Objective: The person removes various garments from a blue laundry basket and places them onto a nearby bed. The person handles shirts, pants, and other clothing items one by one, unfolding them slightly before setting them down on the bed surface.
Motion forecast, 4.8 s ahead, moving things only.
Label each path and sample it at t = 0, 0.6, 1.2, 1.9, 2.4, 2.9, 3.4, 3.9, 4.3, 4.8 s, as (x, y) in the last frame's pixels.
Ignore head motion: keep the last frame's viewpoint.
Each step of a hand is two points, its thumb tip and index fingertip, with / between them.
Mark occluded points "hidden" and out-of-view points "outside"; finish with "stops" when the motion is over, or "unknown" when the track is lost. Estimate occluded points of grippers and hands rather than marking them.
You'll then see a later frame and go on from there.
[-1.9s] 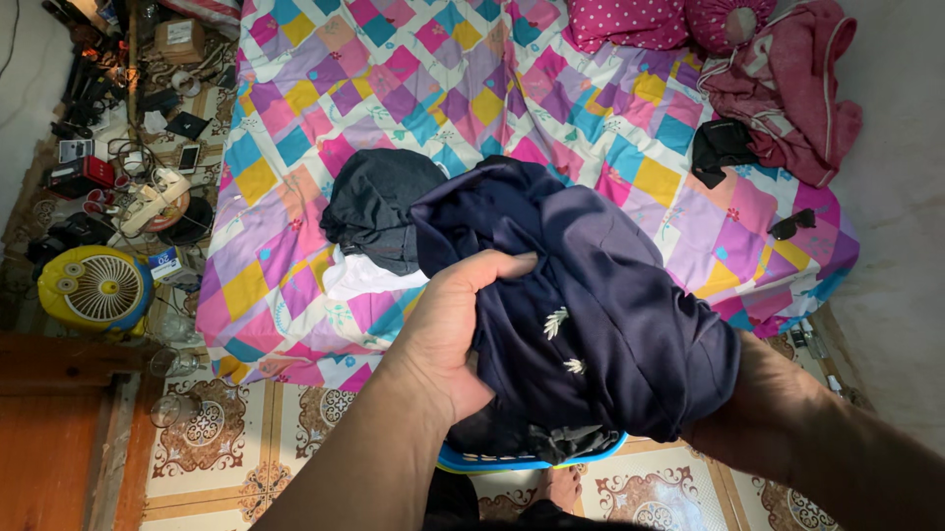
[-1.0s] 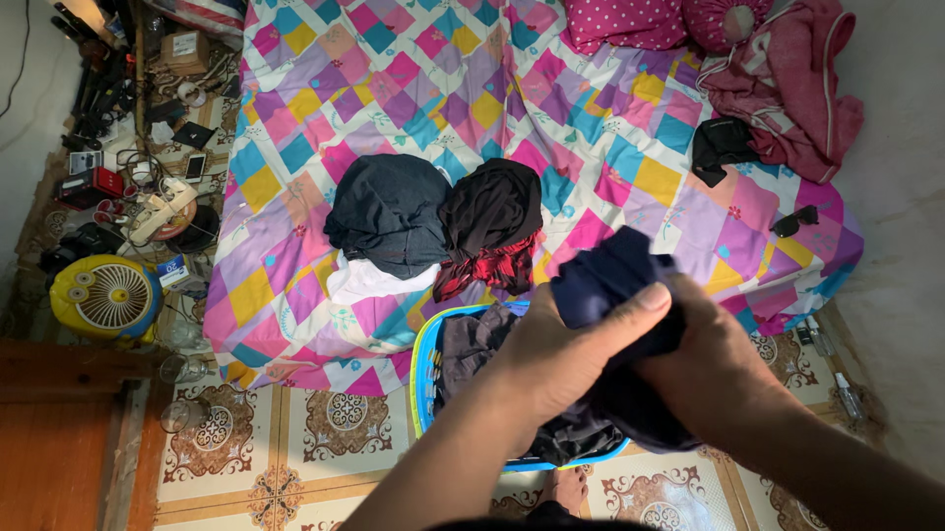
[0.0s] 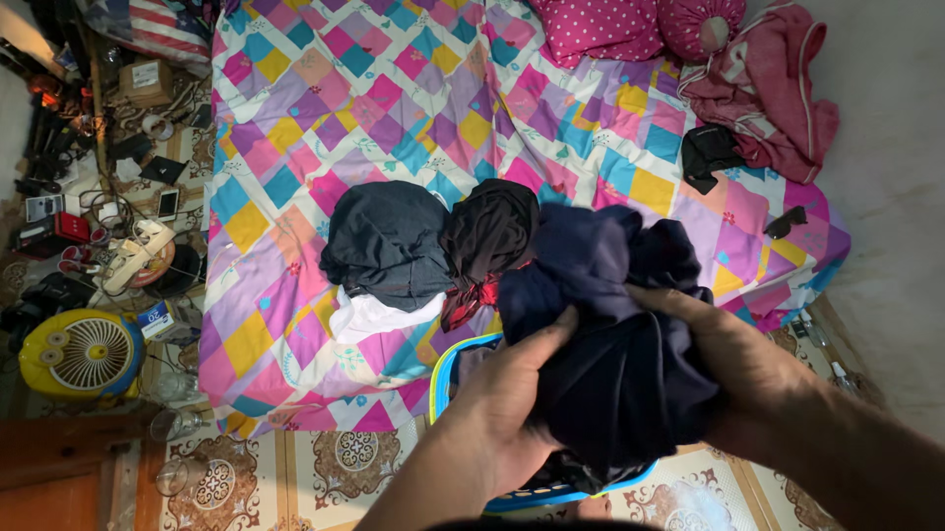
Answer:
navy satin garment: (608, 332) (555, 361) (532, 384) (505, 281) (497, 242) stops
brownish-black shirt: (502, 391) (502, 391) (502, 391) (502, 391) (502, 391) (502, 391) (502, 391) (537, 335) (586, 378) (637, 375)
left hand: (570, 313)/(591, 318) (483, 318)/(508, 322) (456, 358)/(479, 337) (448, 256)/(462, 242) (467, 308)/(467, 321) (525, 402)/(523, 418) (544, 417)/(541, 419) (522, 405)/(528, 399) (582, 384)/(579, 406) (517, 299)/(556, 342)
right hand: (640, 296)/(607, 312) (613, 307)/(582, 316) (583, 353)/(578, 372) (611, 339)/(585, 349) (610, 398)/(603, 425) (620, 473)/(615, 481) (606, 450)/(607, 449) (607, 441)/(610, 440) (613, 456)/(626, 405) (614, 358)/(607, 390)

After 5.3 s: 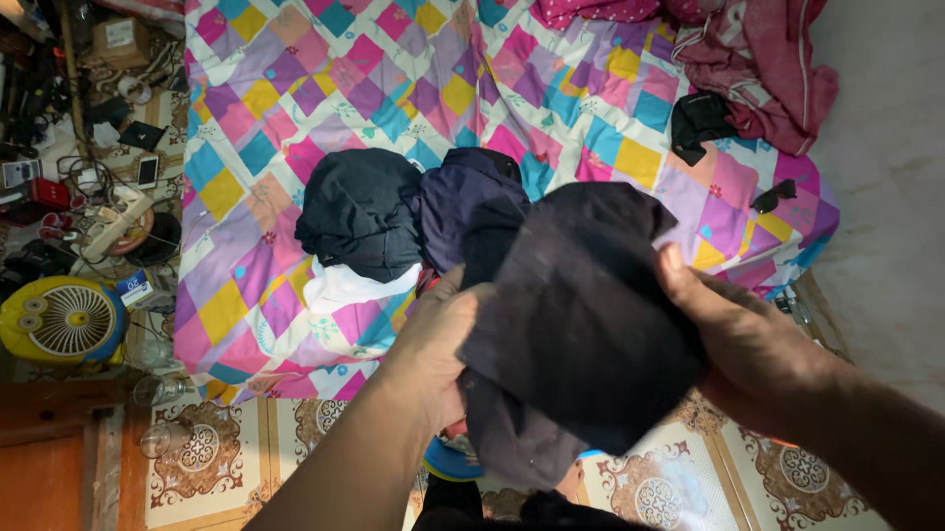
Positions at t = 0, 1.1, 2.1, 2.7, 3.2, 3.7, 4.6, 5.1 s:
brownish-black shirt: (576, 324) (633, 288) (680, 319) (632, 303) (613, 356) (643, 291) (575, 295) (561, 286)
left hand: (511, 277)/(519, 261) (520, 282)/(539, 251) (571, 282)/(570, 295) (471, 260)/(501, 241) (485, 272)/(532, 256) (548, 230)/(497, 203) (361, 224)/(401, 237) (429, 237)/(414, 269)
right hand: (671, 254)/(607, 264) (798, 228)/(683, 270) (743, 240)/(719, 290) (784, 265)/(692, 228) (683, 258)/(613, 251) (736, 259)/(693, 231) (782, 217)/(747, 203) (697, 173)/(663, 180)

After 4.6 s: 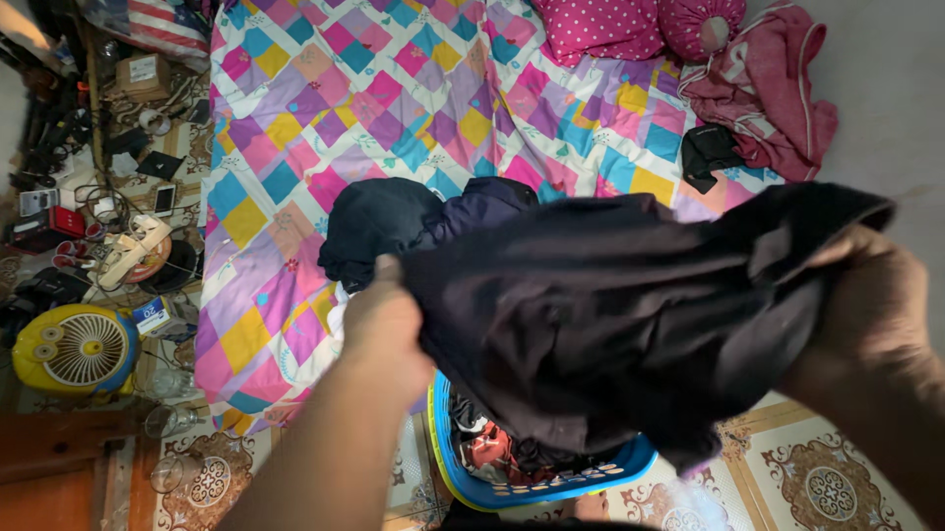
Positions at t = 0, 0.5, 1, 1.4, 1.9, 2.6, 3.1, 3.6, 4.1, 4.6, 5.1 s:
brownish-black shirt: (613, 310) (612, 303) (488, 333) (498, 255) (400, 237) (360, 229) stops
royal blue shirt: (613, 396) (613, 396) (613, 396) (613, 396) (613, 396) (613, 396) (613, 396) (613, 396) (613, 396) (591, 337) (671, 348)
left hand: (397, 242)/(431, 255) (465, 255)/(444, 286) (427, 248)/(450, 251) (474, 321)/(418, 245) (358, 238)/(346, 239) (429, 327)/(429, 345) (511, 393)/(511, 410) (579, 419)/(564, 429) (603, 436)/(590, 425) (567, 340)/(575, 344) (567, 345)/(543, 354)
right hand: (810, 235)/(775, 222) (723, 193)/(688, 200) (501, 307)/(503, 292) (502, 255)/(483, 257) (501, 251)/(492, 269) (563, 352)/(556, 375) (610, 425)/(597, 433) (640, 429)/(637, 454) (641, 427)/(637, 431) (665, 386)/(645, 418) (729, 347)/(695, 365)

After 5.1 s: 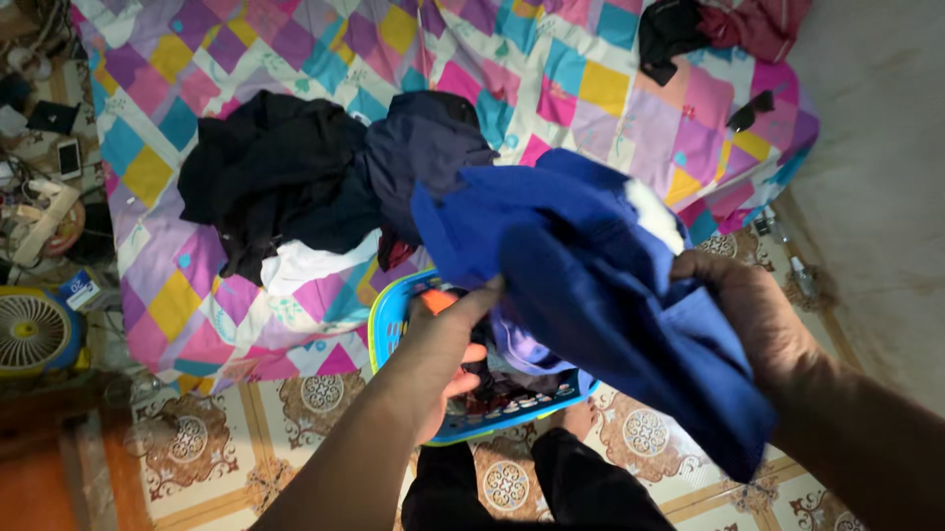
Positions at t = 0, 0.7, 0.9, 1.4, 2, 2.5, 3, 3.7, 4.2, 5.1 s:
royal blue shirt: (598, 288) (566, 252) (580, 231) (669, 226) (631, 253) (672, 171) (625, 215) (639, 202) (647, 199) (509, 270)
left hand: (487, 294)/(470, 303) (518, 223)/(541, 248) (625, 224)/(638, 257) (607, 320)/(569, 251) (616, 245)/(565, 167) (634, 262)/(529, 166) (512, 251)/(537, 190) (504, 236)/(498, 233) (489, 262)/(525, 258) (344, 239)/(434, 222)
right hand: (665, 278)/(630, 301) (711, 216)/(622, 228) (562, 337)/(559, 291) (813, 20)/(827, 68) (748, 150)/(689, 165) (800, 135)/(689, 113) (757, 215)/(705, 219) (767, 152)/(691, 151) (761, 181)/(700, 188) (554, 221)/(496, 272)

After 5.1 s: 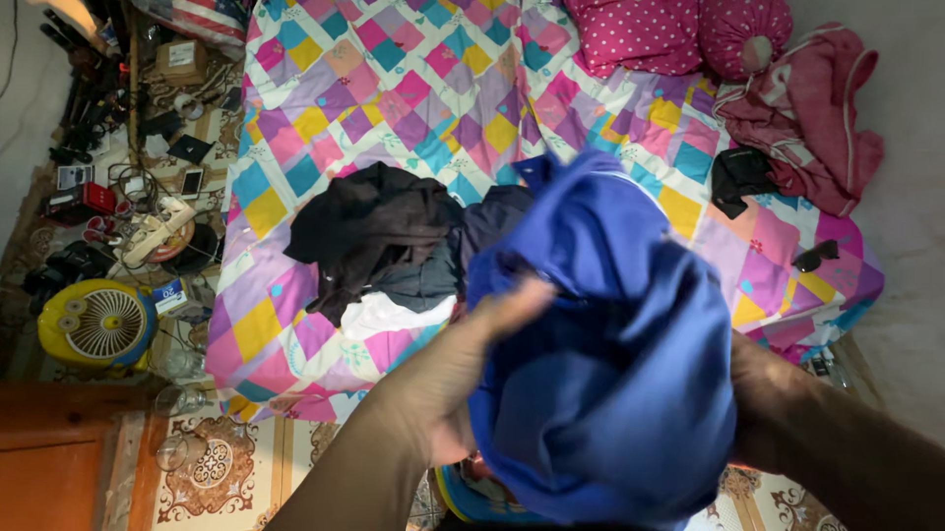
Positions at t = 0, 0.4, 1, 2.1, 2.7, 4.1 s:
royal blue shirt: (605, 347) (510, 327) (353, 220) (386, 232) stops
heathered blue-grey garment: (572, 432) (572, 432) (572, 432) (572, 432) (572, 432) (643, 386)
left hand: (537, 296)/(575, 296) (453, 290)/(474, 267) (283, 195)/(307, 228) (492, 394)/(493, 410) (577, 450)/(572, 465) (600, 344)/(618, 368)
right hand: (665, 313)/(603, 346) (580, 278)/(558, 295) (561, 323)/(546, 344) (610, 445)/(598, 467) (640, 488)/(640, 523) (738, 330)/(684, 333)

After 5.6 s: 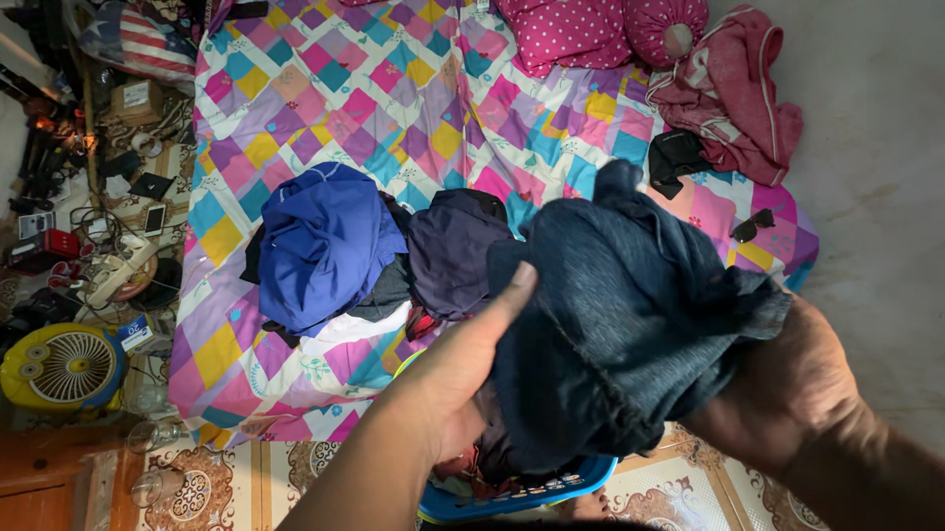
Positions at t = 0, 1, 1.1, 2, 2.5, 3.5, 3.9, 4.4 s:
heathered blue-grey garment: (620, 324) (562, 374) (558, 380) (318, 257) (292, 242) stops
charcoal grey garment: (443, 377) (443, 377) (443, 377) (443, 377) (443, 377) (443, 377) (443, 377) (535, 375)
left hand: (527, 276)/(555, 308) (531, 270)/(553, 303) (541, 306)/(537, 320) (270, 234)/(265, 237) (353, 339)/(362, 350) (512, 419)/(508, 425) (496, 384)/(495, 378) (547, 419)/(541, 432)
right hand: (720, 258)/(639, 243) (613, 307)/(569, 325) (580, 300)/(539, 322) (453, 312)/(448, 332) (461, 368)/(459, 395) (566, 449)/(569, 474) (556, 436)/(557, 443) (568, 456)/(575, 444)

